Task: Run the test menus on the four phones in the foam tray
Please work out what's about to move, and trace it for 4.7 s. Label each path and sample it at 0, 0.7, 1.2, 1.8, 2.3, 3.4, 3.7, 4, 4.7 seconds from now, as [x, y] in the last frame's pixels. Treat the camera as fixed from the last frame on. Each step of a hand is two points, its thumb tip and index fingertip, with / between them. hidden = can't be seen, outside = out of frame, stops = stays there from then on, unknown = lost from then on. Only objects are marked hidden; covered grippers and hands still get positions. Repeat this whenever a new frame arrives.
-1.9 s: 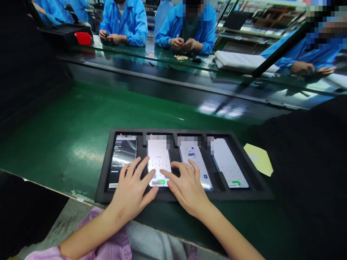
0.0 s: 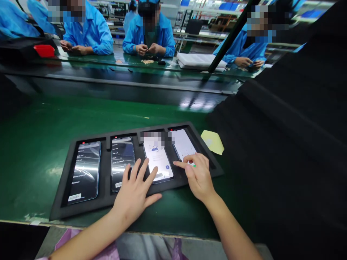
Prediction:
left hand: [161, 193]/[157, 169] [138, 181]/[141, 164] [139, 180]/[140, 171] [139, 180]/[141, 168] [139, 179]/[141, 166] [180, 188]/[177, 172] [180, 187]/[180, 169] [179, 188]/[176, 174] [179, 183]/[177, 170]
right hand: [187, 165]/[173, 162] [165, 170]/[156, 171] [161, 167]/[153, 172] [158, 168]/[150, 169] [161, 166]/[155, 173] [205, 172]/[190, 172] [201, 169]/[189, 171] stops

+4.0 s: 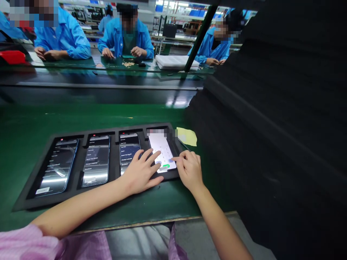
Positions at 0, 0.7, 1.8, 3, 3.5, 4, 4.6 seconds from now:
left hand: [162, 177]/[160, 166] [161, 173]/[160, 162] [161, 173]/[160, 158] [158, 177]/[158, 163] unknown
right hand: [179, 158]/[171, 161] [180, 158]/[171, 161] [181, 158]/[171, 160] [181, 158]/[171, 157] [172, 156]/[164, 154] [149, 163]/[143, 156] [101, 171]/[99, 165]

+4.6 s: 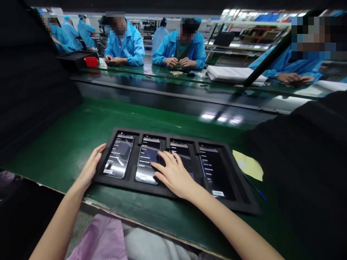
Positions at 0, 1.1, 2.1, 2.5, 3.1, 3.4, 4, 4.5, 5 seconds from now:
black foam tray holding four phones: [165, 165] [178, 170] [178, 172] [178, 171] [173, 169] stops
left hand: [102, 150]/[105, 144] [113, 161]/[119, 157] [115, 161]/[118, 156] [118, 159]/[119, 150] [116, 154]/[113, 144] [115, 153]/[113, 144] [114, 152]/[114, 144] [115, 152]/[116, 145] [115, 153]/[117, 147]
right hand: [156, 172]/[152, 165] [157, 149]/[154, 154] [157, 148]/[154, 151] [157, 149]/[153, 152] [190, 150]/[181, 154] [219, 149]/[207, 150] [238, 155]/[223, 155] [223, 153]/[211, 153] [184, 150]/[176, 152]

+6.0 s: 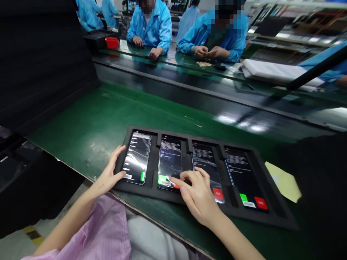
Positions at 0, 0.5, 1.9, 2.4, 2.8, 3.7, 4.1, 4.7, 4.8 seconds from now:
left hand: [125, 170]/[124, 147] [125, 164]/[122, 146] [130, 150]/[131, 141] [129, 151]/[131, 141] [130, 152]/[134, 147] [125, 165]/[122, 145] [126, 159]/[123, 143] [126, 156]/[124, 144] [127, 157]/[125, 145]
right hand: [184, 185]/[170, 179] [214, 190]/[195, 183] [250, 168]/[231, 164] [184, 161]/[176, 154] [191, 169]/[181, 157] [201, 188]/[185, 180] [255, 201]/[230, 192] [269, 201]/[246, 199] [275, 200]/[249, 196]

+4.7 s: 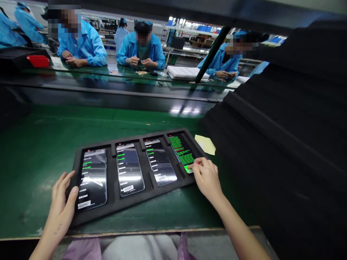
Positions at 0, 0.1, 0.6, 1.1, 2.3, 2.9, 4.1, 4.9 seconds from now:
left hand: [75, 185]/[73, 172] [76, 185]/[75, 172] [76, 185]/[82, 176] [77, 186]/[82, 176] [78, 194]/[75, 174] [80, 192]/[73, 175] [78, 189]/[77, 174] [77, 190]/[80, 177]
right hand: [196, 165]/[188, 170] [198, 163]/[188, 167] [193, 151]/[184, 150] [164, 162]/[158, 158] [134, 191]/[127, 188] [160, 175]/[151, 176] [190, 166]/[179, 167] [186, 166]/[177, 165]

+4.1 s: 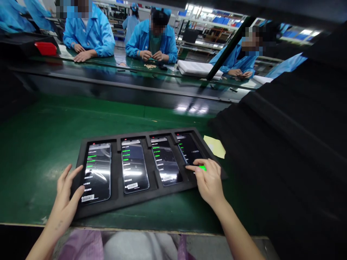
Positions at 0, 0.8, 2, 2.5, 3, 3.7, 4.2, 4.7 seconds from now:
left hand: [82, 182]/[82, 167] [82, 183]/[84, 169] [82, 188]/[83, 172] stops
right hand: [199, 168]/[187, 167] [195, 168]/[184, 165] [153, 174]/[145, 174] [153, 174]/[146, 177] [153, 174]/[146, 177] [153, 175]/[146, 178] [153, 175]/[147, 179] [153, 174]/[146, 175]

